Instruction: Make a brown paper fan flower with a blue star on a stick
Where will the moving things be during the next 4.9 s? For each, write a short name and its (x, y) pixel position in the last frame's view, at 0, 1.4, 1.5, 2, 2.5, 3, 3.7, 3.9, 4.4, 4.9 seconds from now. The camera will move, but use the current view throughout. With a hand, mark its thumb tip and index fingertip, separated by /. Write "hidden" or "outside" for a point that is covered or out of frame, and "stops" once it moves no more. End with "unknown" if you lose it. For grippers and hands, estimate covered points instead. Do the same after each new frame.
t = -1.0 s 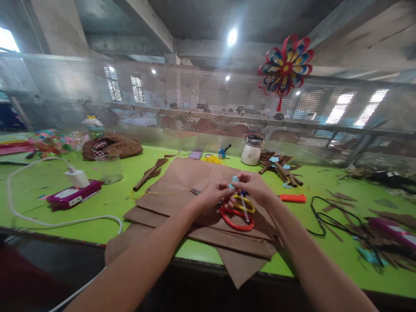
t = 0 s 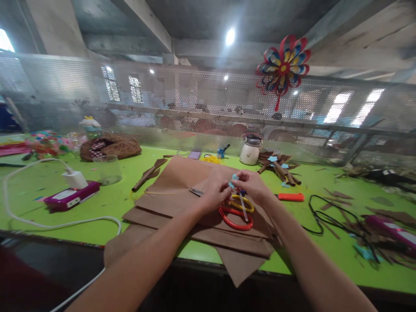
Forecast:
left hand: (234, 189)/(234, 195) (235, 189)/(232, 193) (235, 189)/(232, 193) (235, 188)/(232, 192) (232, 184)/(228, 189) (231, 182)/(228, 187) (228, 180)/(225, 183) (228, 181)/(226, 182) (227, 180)/(225, 182) (225, 179)/(224, 182)
right hand: (231, 182)/(235, 181) (231, 180)/(234, 183) (232, 178)/(234, 183) (232, 177)/(234, 182) (230, 178)/(230, 180) (228, 180)/(231, 185) (229, 184)/(228, 182) (230, 183)/(226, 179) stops

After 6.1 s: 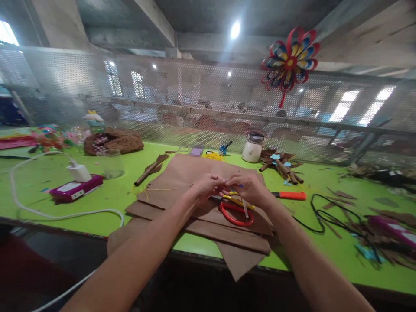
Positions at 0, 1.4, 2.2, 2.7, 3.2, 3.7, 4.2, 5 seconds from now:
small light blue paper star: hidden (232, 182) (234, 183) (234, 182) (236, 178) (236, 176) (222, 163) (214, 161)
left hand: (229, 182)/(226, 185) (232, 179)/(229, 185) (233, 186)/(232, 191) (235, 185)/(232, 190) (235, 187)/(232, 191) (233, 183)/(230, 189) (222, 169)/(220, 172) (214, 167)/(215, 169)
right hand: (230, 186)/(224, 188) (235, 183)/(231, 182) (236, 182)/(232, 182) (234, 177)/(232, 180) (232, 182)/(234, 186) (231, 179)/(233, 183) (244, 168)/(242, 171) (247, 192)/(244, 194)

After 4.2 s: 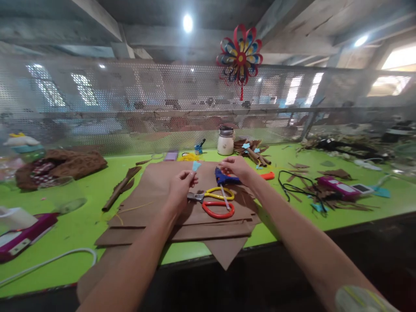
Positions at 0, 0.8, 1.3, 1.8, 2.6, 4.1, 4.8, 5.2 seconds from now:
small light blue paper star: (196, 166) (188, 166) (190, 166) (186, 165) (188, 157) (189, 159) stops
scissors with red and yellow handles: (213, 200) (213, 200) (213, 200) (211, 204) (214, 191) stops
blue hot glue gun: (225, 179) (218, 177) (223, 170) (227, 171) stops
left hand: (197, 172)/(196, 175) (189, 172)/(190, 174) (190, 173)/(191, 176) (186, 172)/(188, 173) (189, 168)/(189, 169) stops
right hand: (217, 166)/(217, 169) (226, 187)/(224, 189) (227, 179)/(225, 181) (218, 211)/(202, 195) (203, 194)/(204, 186) (203, 189)/(201, 189) unknown

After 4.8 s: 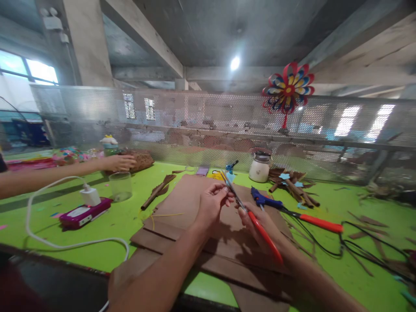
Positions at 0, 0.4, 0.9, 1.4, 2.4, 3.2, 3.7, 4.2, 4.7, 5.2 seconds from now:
small light blue paper star: (229, 177) (230, 178) (230, 179) (231, 180) (247, 201) (245, 206) stops
scissors with red and yellow handles: (251, 217) (251, 217) (251, 216) (253, 218) (240, 229) (249, 232) stops
left hand: (230, 189)/(228, 189) (230, 189)/(227, 189) (230, 189)/(226, 190) (228, 189)/(226, 191) (232, 190)/(231, 190) (246, 207)/(242, 208) (248, 205)/(245, 210) (248, 206)/(247, 210) (245, 206)/(243, 212) (246, 205)/(244, 208)

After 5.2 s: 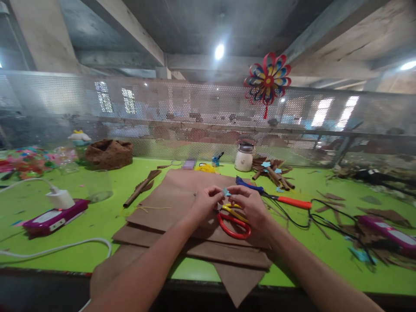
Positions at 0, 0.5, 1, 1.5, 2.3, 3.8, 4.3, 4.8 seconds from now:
left hand: (228, 194)/(226, 196) (227, 192)/(226, 194) (226, 193)/(228, 193) (226, 193)/(225, 194) (223, 191)/(220, 185) stops

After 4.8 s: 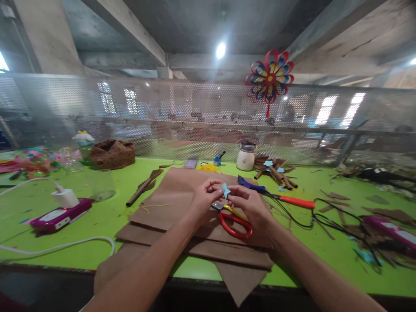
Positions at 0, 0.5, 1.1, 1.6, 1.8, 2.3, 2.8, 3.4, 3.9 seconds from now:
left hand: (225, 190)/(222, 184) (225, 190)/(222, 184) (227, 191)/(223, 185) (230, 191)/(229, 191) (232, 194)/(232, 197) (229, 196)/(224, 191) (229, 194)/(225, 197) (224, 189)/(224, 195) (194, 170)/(197, 178)
right hand: (229, 199)/(225, 191) (228, 198)/(225, 191) (227, 199)/(225, 191) (230, 195)/(228, 195) (231, 197)/(229, 200) (233, 195)/(232, 187) (236, 188)/(234, 187) (232, 193)/(233, 197) (231, 198)/(233, 202)

